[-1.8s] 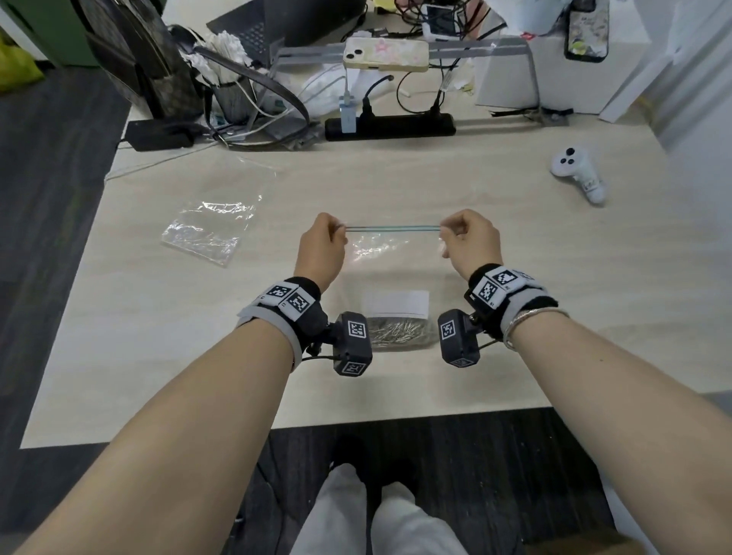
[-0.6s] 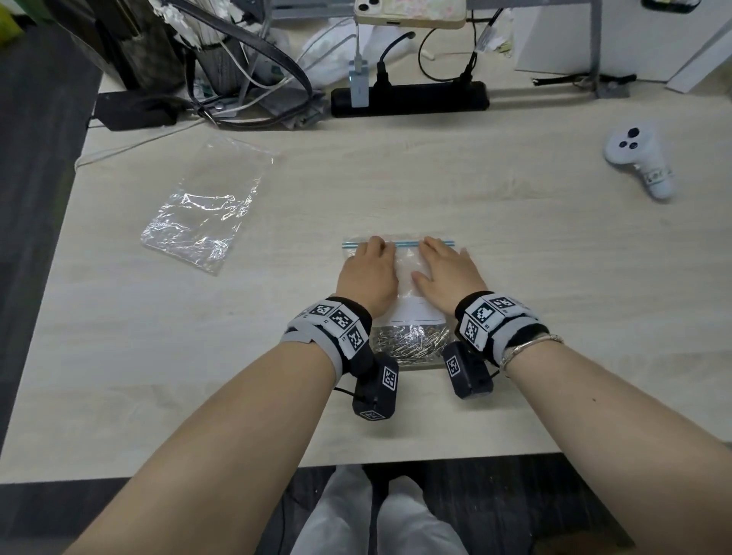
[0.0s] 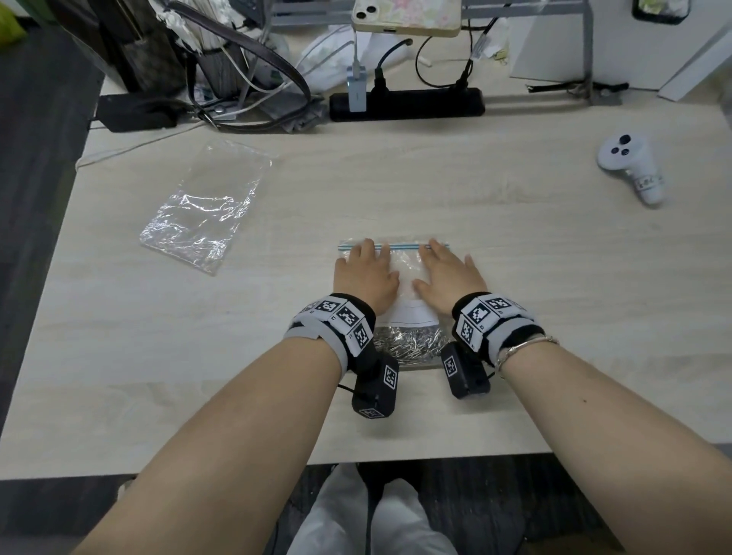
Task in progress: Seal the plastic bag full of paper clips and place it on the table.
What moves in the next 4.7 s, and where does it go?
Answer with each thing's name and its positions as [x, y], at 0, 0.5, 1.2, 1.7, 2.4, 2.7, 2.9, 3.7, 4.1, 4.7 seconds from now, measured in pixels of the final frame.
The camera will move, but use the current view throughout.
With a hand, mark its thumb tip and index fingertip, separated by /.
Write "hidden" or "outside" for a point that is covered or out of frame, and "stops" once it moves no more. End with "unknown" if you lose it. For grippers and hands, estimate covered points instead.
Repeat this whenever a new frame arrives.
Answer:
empty clear plastic bag: [209, 207] [209, 207] [209, 207] [209, 207] [209, 207] [209, 207] [209, 207] [223, 227] [219, 223] [227, 228]
left hand: [394, 266]/[383, 241] [401, 273]/[379, 245] [408, 284]/[373, 240] [406, 269]/[385, 238] [387, 269]/[376, 244] [373, 255]/[356, 234] [316, 244]/[306, 224] [196, 258]/[200, 265] [246, 243]/[240, 236] [343, 240]/[325, 217]
right hand: [416, 278]/[423, 242] [425, 270]/[438, 243] [421, 275]/[438, 242] [410, 276]/[404, 239] [419, 278]/[425, 241] [409, 264]/[410, 228] [373, 245]/[372, 214] [274, 278]/[274, 257] [338, 248]/[343, 227] [434, 235]/[443, 230]

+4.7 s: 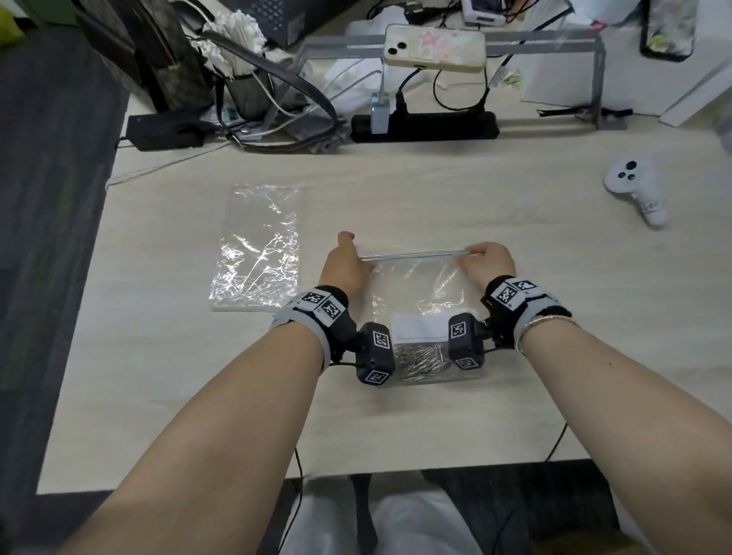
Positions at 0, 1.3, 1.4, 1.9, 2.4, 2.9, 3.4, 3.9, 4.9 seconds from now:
zip bag of paper clips: [423, 316] [443, 326] [443, 327] [444, 324] [447, 316] [451, 311] [451, 307] stops
left hand: [371, 261]/[352, 238] [451, 263]/[450, 266] [451, 261]/[450, 264] [435, 265]/[425, 262] [416, 255]/[411, 256] [406, 251]/[405, 246] [392, 248]/[400, 252] [428, 251]/[425, 249] [456, 247]/[451, 251]
right hand: [457, 256]/[463, 250] [472, 268]/[475, 266] [473, 267]/[475, 265] [489, 261]/[491, 262] [505, 254]/[505, 257] [513, 247]/[510, 249] [516, 253]/[508, 245] [506, 245]/[505, 246] [473, 254]/[467, 238]

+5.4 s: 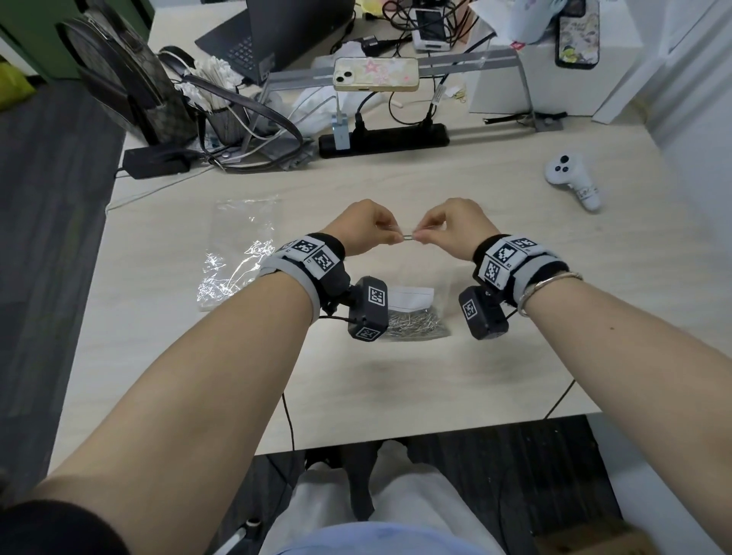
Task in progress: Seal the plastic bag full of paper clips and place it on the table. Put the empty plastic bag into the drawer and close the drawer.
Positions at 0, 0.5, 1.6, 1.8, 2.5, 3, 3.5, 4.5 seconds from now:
zip bag of paper clips: [405, 288] [408, 289] [410, 291] [410, 293] [387, 266] stops
empty clear plastic bag: [239, 252] [239, 252] [239, 252] [239, 252] [239, 252] [239, 252] [239, 252] [278, 289]
left hand: [398, 237]/[396, 238] [387, 230]/[386, 233] [385, 251]/[378, 236] [377, 247]/[372, 245] [342, 233]/[347, 241] [351, 232]/[352, 232] [279, 242]/[277, 235] [237, 282]/[242, 282]
right hand: [411, 234]/[415, 235] [425, 230]/[427, 235] [441, 256]/[441, 236] [443, 253]/[442, 248] [417, 226]/[415, 224] [412, 223]/[422, 217] [357, 221]/[356, 206] [294, 269]/[296, 256]

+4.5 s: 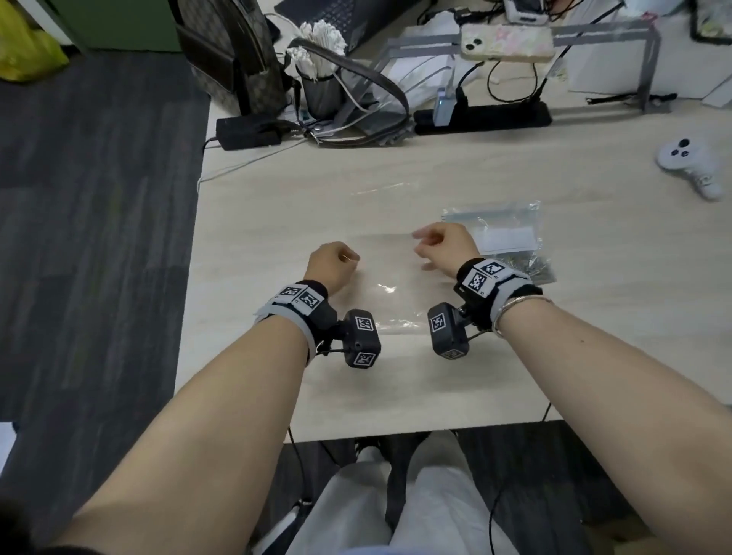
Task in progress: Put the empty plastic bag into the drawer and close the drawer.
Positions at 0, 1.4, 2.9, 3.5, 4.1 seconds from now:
empty clear plastic bag: [385, 269] outside [728, 450] outside outside
left hand: [352, 260]/[355, 259] outside outside outside outside
right hand: [417, 248]/[415, 235] outside outside outside outside

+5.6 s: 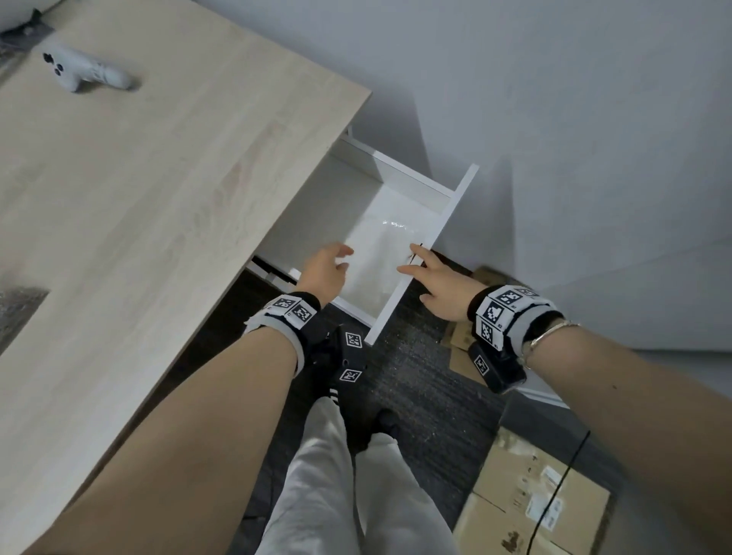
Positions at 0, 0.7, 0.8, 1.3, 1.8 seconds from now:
white drawer: [395, 243] [392, 242] [381, 239] [334, 214] [310, 218]
left hand: [340, 263]/[351, 253] [283, 228]/[266, 208] [280, 223]/[271, 218] [274, 224]/[267, 210] [280, 259]/[265, 207]
right hand: [425, 294]/[400, 266] [398, 294]/[407, 235] [392, 288]/[398, 231] [332, 245]/[342, 192] [302, 229]/[308, 174]

